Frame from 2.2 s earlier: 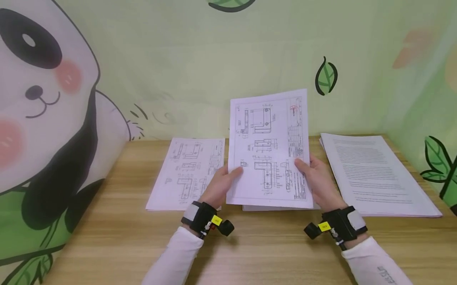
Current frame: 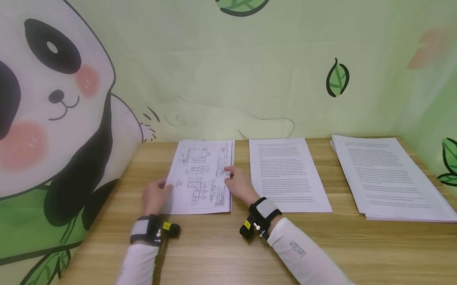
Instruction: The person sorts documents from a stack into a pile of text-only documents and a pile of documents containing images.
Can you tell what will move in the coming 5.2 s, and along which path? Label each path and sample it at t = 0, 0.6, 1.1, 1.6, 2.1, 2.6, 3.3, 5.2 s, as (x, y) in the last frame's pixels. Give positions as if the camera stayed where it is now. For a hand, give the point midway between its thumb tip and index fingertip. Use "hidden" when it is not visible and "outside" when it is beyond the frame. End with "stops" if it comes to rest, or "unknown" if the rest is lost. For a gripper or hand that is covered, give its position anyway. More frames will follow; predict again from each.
full-page text sheet: (386, 176) (386, 176) (386, 176) (386, 176) (386, 176) (386, 176) (386, 176) (332, 155)
left hand: (172, 179) (168, 176) (171, 170) (184, 162) (208, 160) (253, 166) (303, 181) (299, 175)
right hand: (223, 171) (219, 173) (250, 160) (311, 152) (339, 151) (359, 153) (384, 164) unknown

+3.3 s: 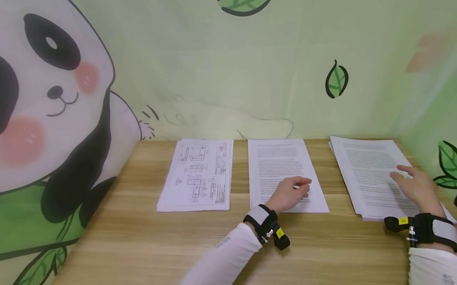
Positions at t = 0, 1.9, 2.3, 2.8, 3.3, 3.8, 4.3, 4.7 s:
full-page text sheet: (382, 177) (332, 155) (306, 149) (288, 156) (284, 168) (287, 172) stops
left hand: (301, 181) (297, 175) (271, 170) (250, 169) (247, 175) (247, 178) (246, 173) (263, 170)

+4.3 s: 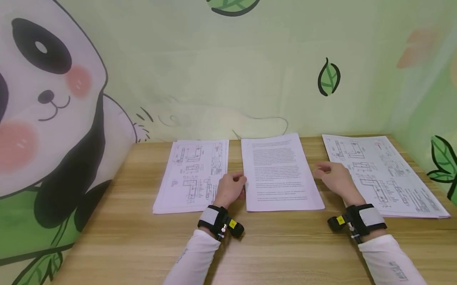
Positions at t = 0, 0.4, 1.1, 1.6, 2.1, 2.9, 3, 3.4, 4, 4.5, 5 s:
technical drawing sheet: (377, 174) (377, 174) (377, 174) (371, 172) (368, 171) (348, 168) (344, 167) (321, 159) (285, 155) (250, 157) (215, 152)
left hand: (242, 172) (258, 169) (305, 180) (331, 191) (337, 193) (315, 184) (311, 184) (290, 177) (251, 172) (221, 162) (191, 157)
right hand: (307, 165) (330, 156) (380, 166) (387, 173) (383, 173) (364, 166) (361, 165) (346, 152) (303, 149) (270, 151) (238, 158)

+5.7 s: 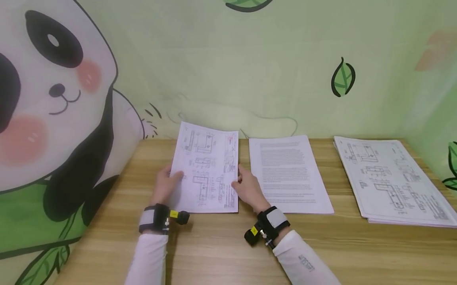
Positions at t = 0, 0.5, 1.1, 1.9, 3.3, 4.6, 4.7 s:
left hand: (182, 167) (176, 166) (175, 166) (186, 157) (251, 163) (328, 191) (332, 192)
right hand: (233, 170) (223, 179) (221, 178) (241, 166) (358, 161) (396, 180) (397, 179)

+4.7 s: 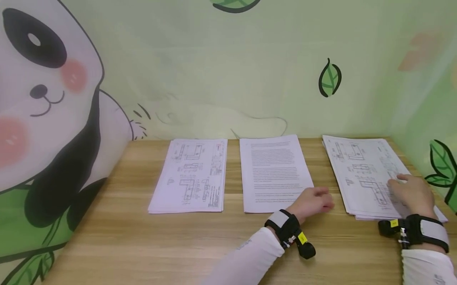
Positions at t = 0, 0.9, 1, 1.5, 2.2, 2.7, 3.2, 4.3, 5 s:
technical drawing sheet: (373, 177) (366, 174) (366, 174) (356, 173) (324, 148) (284, 146) (243, 148) (191, 169) (191, 175)
left hand: (321, 190) (334, 191) (334, 191) (324, 188) (286, 172) (247, 165) (213, 161) (166, 177) (163, 174)

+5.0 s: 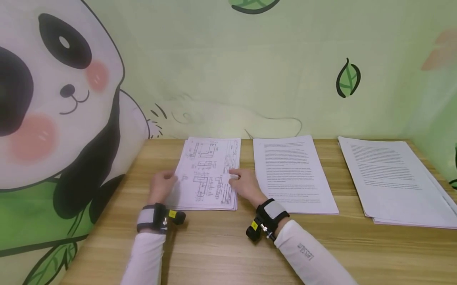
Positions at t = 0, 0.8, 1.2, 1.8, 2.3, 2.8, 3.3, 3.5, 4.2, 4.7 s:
half-page text sheet: (395, 180) (395, 180) (395, 180) (395, 180) (395, 180) (395, 180) (395, 180) (395, 180) (391, 177) (380, 176)
left hand: (177, 172) (197, 164) (222, 166) (239, 169) (267, 169) (299, 176) (322, 184) (331, 190) (347, 195) (335, 191)
right hand: (227, 172) (235, 173) (265, 168) (317, 159) (353, 155) (387, 162) (402, 175) (403, 177) (402, 176) (391, 174)

